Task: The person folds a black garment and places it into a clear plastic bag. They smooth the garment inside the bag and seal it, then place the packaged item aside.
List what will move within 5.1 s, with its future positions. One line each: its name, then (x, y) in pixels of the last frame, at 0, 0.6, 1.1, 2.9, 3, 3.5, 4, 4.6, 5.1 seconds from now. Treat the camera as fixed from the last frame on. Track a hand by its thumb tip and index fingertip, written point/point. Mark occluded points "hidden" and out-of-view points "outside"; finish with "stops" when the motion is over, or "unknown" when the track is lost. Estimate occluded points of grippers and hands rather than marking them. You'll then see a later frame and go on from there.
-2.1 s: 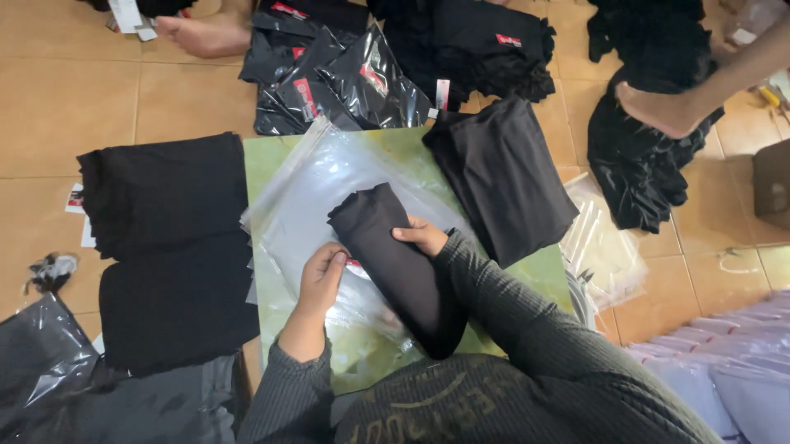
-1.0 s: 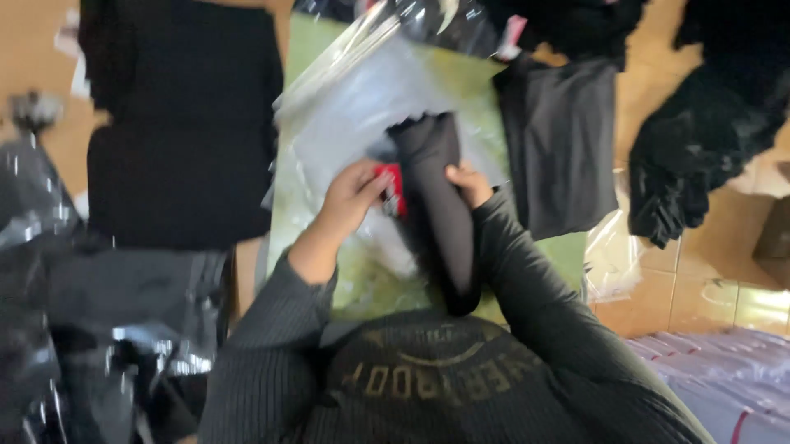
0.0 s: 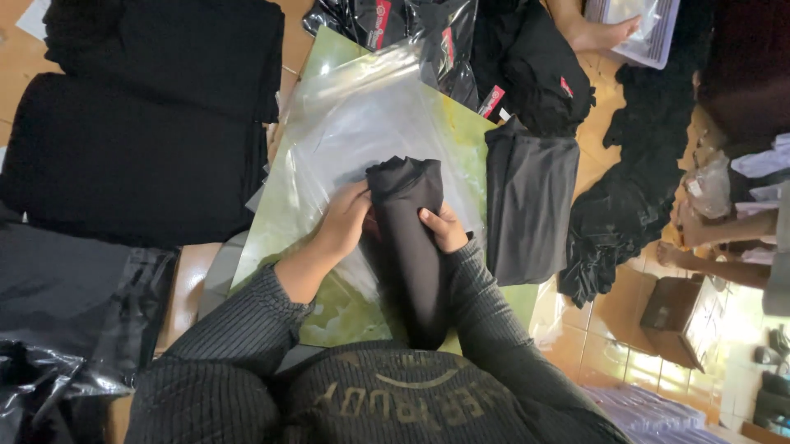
folded black garment: (411, 244) (424, 244) (404, 238) (387, 241) (385, 237) (386, 244) (385, 245) (390, 245) (376, 224)
left hand: (380, 203)/(396, 210) (372, 182)/(389, 191) (361, 192)/(365, 167) unknown
right hand: (419, 210)/(416, 199) (429, 218)/(423, 203) (409, 218)/(405, 206) (398, 205)/(378, 174) (403, 205)/(374, 176) (402, 206)/(376, 174) (395, 209)/(375, 177) (398, 209)/(378, 178) (395, 203)/(369, 174)

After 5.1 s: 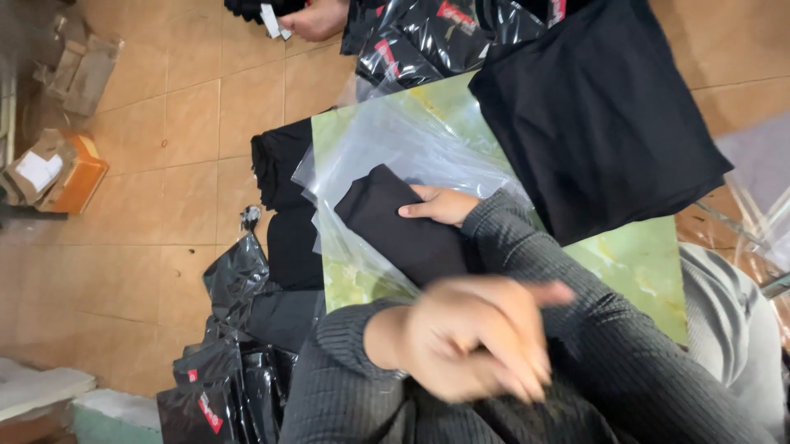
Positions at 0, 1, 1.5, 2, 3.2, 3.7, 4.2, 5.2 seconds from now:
folded black garment: (405, 234) (435, 223) (587, 231) (570, 258) (541, 321) (531, 322) (508, 311) (460, 261)
clear plastic bag: hidden (423, 212) (423, 212) (416, 217) (424, 214) (415, 214) (398, 214) (459, 193)
left hand: (517, 384)/(532, 381) (409, 243)/(394, 213) (405, 245)/(390, 215) (439, 263)/(429, 253) (419, 255)/(421, 258) (442, 272)/(447, 263) (465, 281)/(461, 280) (423, 264)/(395, 219)
right hand: (402, 212)/(388, 196) (419, 192)/(410, 185) (578, 179)/(551, 173) (554, 208)/(548, 192) (500, 273)/(497, 258) (477, 281)/(477, 261) (473, 276)/(468, 254) (480, 223)/(489, 203)

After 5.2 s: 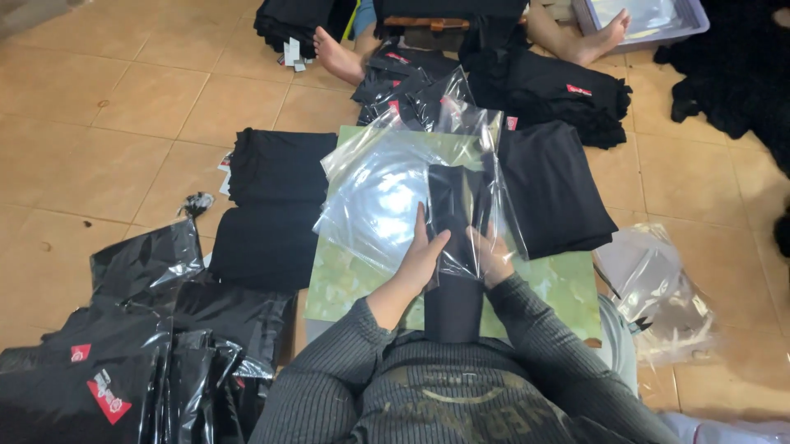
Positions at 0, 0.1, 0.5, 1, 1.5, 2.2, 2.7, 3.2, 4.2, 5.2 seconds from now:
folded black garment: (456, 250) (451, 248) (435, 251) (442, 247) (461, 238) (441, 241) (444, 240) (438, 231) (435, 238) (435, 250)
clear plastic bag: (467, 197) (463, 193) (447, 197) (452, 202) (462, 191) (447, 202) (433, 197) (425, 189) (425, 197) (432, 205)
left hand: (450, 228)/(419, 201) (445, 228)/(416, 198) (434, 224)/(419, 202) (428, 228)/(414, 199) (424, 226)/(406, 211) (427, 219)/(396, 205) (395, 223)/(404, 225) (378, 215)/(405, 220) (376, 220)/(400, 225) (394, 262)/(390, 268)
right hand: (469, 229)/(473, 220) (463, 223)/(472, 213) (437, 232)/(450, 210) (443, 233)/(455, 210) (451, 219)/(452, 196) (453, 267)/(455, 241) (404, 235)/(406, 214) (386, 218)/(385, 188) (406, 292)/(395, 261) (476, 258)/(477, 266)

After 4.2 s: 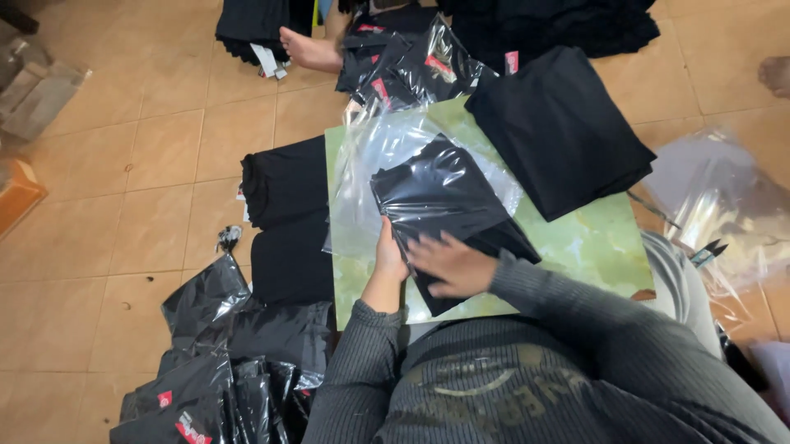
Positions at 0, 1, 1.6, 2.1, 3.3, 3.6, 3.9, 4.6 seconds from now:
clear plastic bag: (426, 179) (435, 187) (433, 187) (437, 190) (439, 212) (439, 209) (440, 217) (449, 222)
left hand: (384, 215)/(410, 213) (408, 258)/(407, 263) (402, 260)/(405, 262) (406, 276)/(407, 273) (423, 309)/(423, 312) (417, 305)/(421, 308) (420, 305)/(422, 307) (425, 293)/(420, 306)
right hand: (426, 285)/(409, 256) (495, 229)/(499, 236) (499, 231)/(502, 235) (520, 239)/(509, 237) (533, 272)/(529, 277) (529, 268)/(521, 274) stops

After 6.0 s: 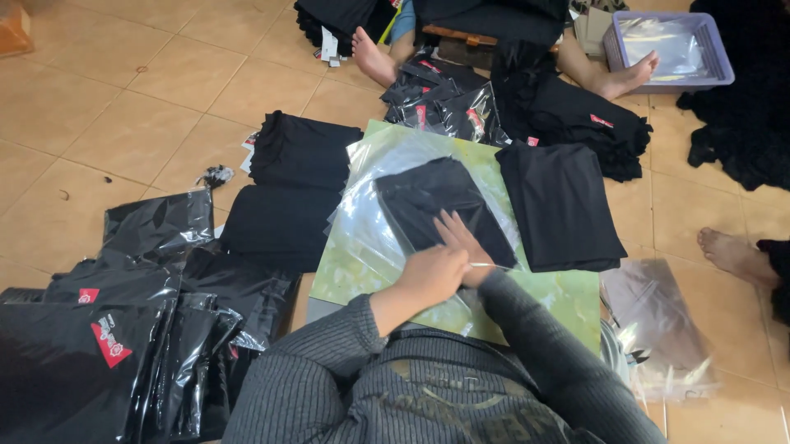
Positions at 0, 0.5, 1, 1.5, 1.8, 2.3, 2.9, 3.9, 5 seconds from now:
folded black garment: (442, 212) (460, 242) (457, 245) (456, 245) (457, 243) (454, 243) (457, 240) (470, 249) (443, 238)
clear plastic bag: (444, 218) (462, 248) (459, 251) (459, 251) (459, 249) (458, 250) (459, 246) (471, 256) (443, 244)
left hand: (467, 268)/(456, 270) (415, 223)/(414, 200) (413, 223)/(395, 191) (414, 225)/(392, 192) (414, 226)/(391, 193) (416, 227)/(392, 193) (386, 210)/(384, 190) (407, 218)/(407, 199) (402, 246)/(389, 233)
right hand: (438, 248)/(435, 219) (417, 213)/(413, 196) (411, 219)/(411, 191) (414, 214)/(430, 180) (414, 217)/(430, 180) (489, 294)/(502, 256) (402, 244)/(396, 217) (448, 322)/(426, 295) (510, 283)/(506, 278)

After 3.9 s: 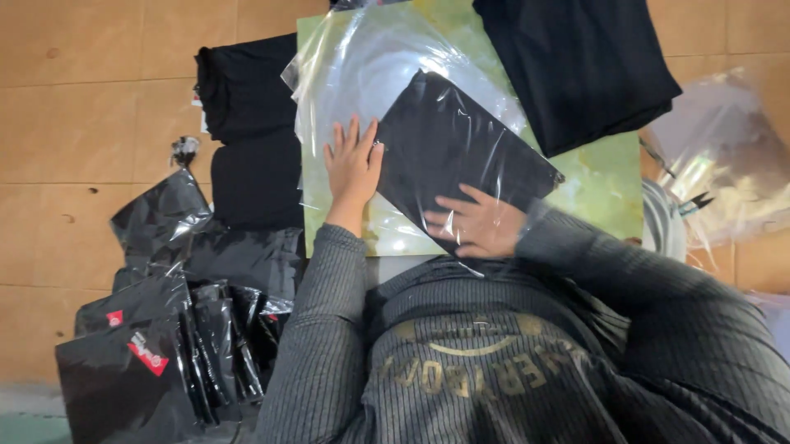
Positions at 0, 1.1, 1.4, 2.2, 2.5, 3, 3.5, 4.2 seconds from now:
folded black garment: (463, 160) (429, 155) (414, 135) (419, 105) stops
clear plastic bag: (467, 168) (432, 162) (418, 147) (422, 123) stops
left hand: (382, 145)/(376, 120) (385, 182)/(368, 168) (379, 195)/(370, 199) (379, 192)/(380, 202) (376, 188)/(378, 199) (375, 190)/(377, 199) (384, 193)/(382, 200) (383, 191)/(385, 199)
right hand: (455, 253)/(424, 230) (520, 185)/(515, 178) (501, 194)/(496, 194) (468, 182)/(472, 163) (413, 215)/(413, 205) (410, 214)/(413, 208) (416, 212)/(421, 208) (429, 221)/(439, 220)

